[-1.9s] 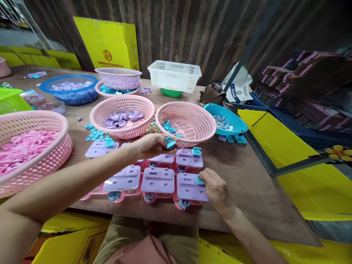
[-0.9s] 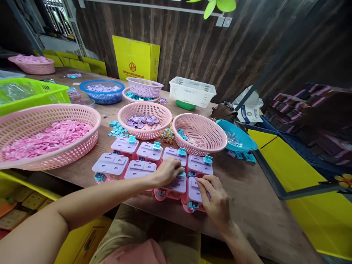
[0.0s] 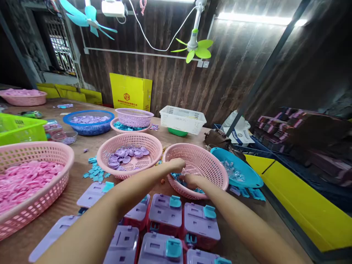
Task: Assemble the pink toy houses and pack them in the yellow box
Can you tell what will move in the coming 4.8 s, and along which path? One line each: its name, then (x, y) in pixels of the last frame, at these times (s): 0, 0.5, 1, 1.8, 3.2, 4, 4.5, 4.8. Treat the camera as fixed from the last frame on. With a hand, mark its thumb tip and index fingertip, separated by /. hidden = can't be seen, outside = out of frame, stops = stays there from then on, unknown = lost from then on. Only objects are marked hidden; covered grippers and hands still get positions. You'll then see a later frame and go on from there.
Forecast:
teal plastic clip: hidden hidden (129, 204) (112, 242) (127, 223) (126, 232) stops
teal plastic clip: hidden hidden (93, 197) (66, 223) (86, 223) (86, 224) (81, 225) (81, 225)

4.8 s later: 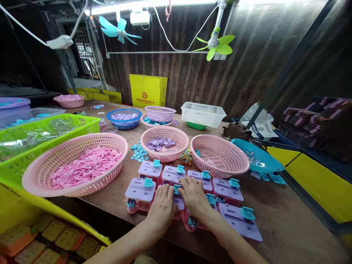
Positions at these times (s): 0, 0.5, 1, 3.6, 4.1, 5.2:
pink basket of pink parts: (80, 164) (80, 164) (80, 164) hidden outside outside
left hand: (171, 201)/(174, 188) (178, 207)/(177, 191) (196, 220)/(199, 198) unknown
right hand: (180, 186)/(178, 183) (227, 206)/(227, 202) (230, 208)/(227, 206) outside outside outside

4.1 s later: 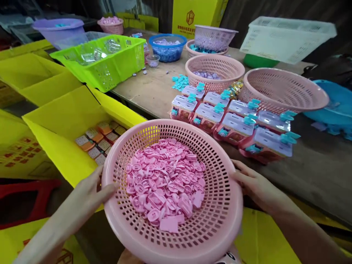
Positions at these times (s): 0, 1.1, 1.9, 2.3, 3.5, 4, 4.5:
pink basket of pink parts: (172, 189) (212, 177) stops
pink rectangular plastic piece: hidden hidden (246, 169) (262, 179) (291, 134) (311, 132) (278, 129)
left hand: (120, 181)/(117, 163) (202, 172)/(207, 169) (209, 188)/(214, 184) (231, 213)/(234, 214) (248, 118)/(245, 117) (254, 109)/(238, 112) (246, 108)/(241, 111)
right hand: (226, 172)/(220, 158) (224, 173)/(216, 169) (245, 169)/(244, 171) (268, 162)/(259, 178) (292, 137)/(287, 132) (310, 122)/(303, 134) (279, 122)/(277, 131)

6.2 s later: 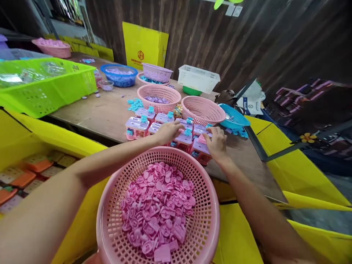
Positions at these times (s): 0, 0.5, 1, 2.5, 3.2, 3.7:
pink rectangular plastic piece: hidden hidden hidden (165, 159) (158, 121) hidden
pink rectangular plastic piece: hidden hidden hidden (143, 144) (130, 116) (134, 113)
left hand: (178, 134)/(184, 131) (158, 214)/(175, 211) (159, 258)/outside (146, 149)/(150, 145) (136, 121)/(135, 119) (137, 117)/(135, 119)

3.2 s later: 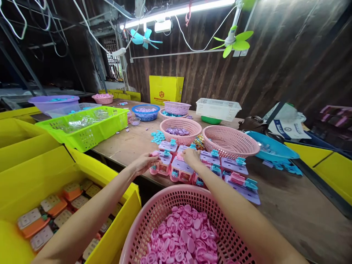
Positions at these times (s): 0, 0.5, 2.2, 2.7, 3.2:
left hand: (160, 158)/(160, 157) (162, 155)/(159, 156) (160, 153)/(159, 152) outside outside
right hand: (183, 154)/(182, 159) (178, 152)/(173, 147) (199, 185)/(195, 189) outside outside

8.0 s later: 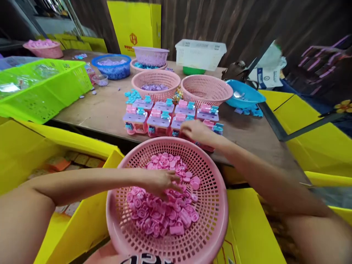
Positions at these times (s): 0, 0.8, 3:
right hand: (188, 133)/(183, 133) (186, 213)/(185, 217) unknown

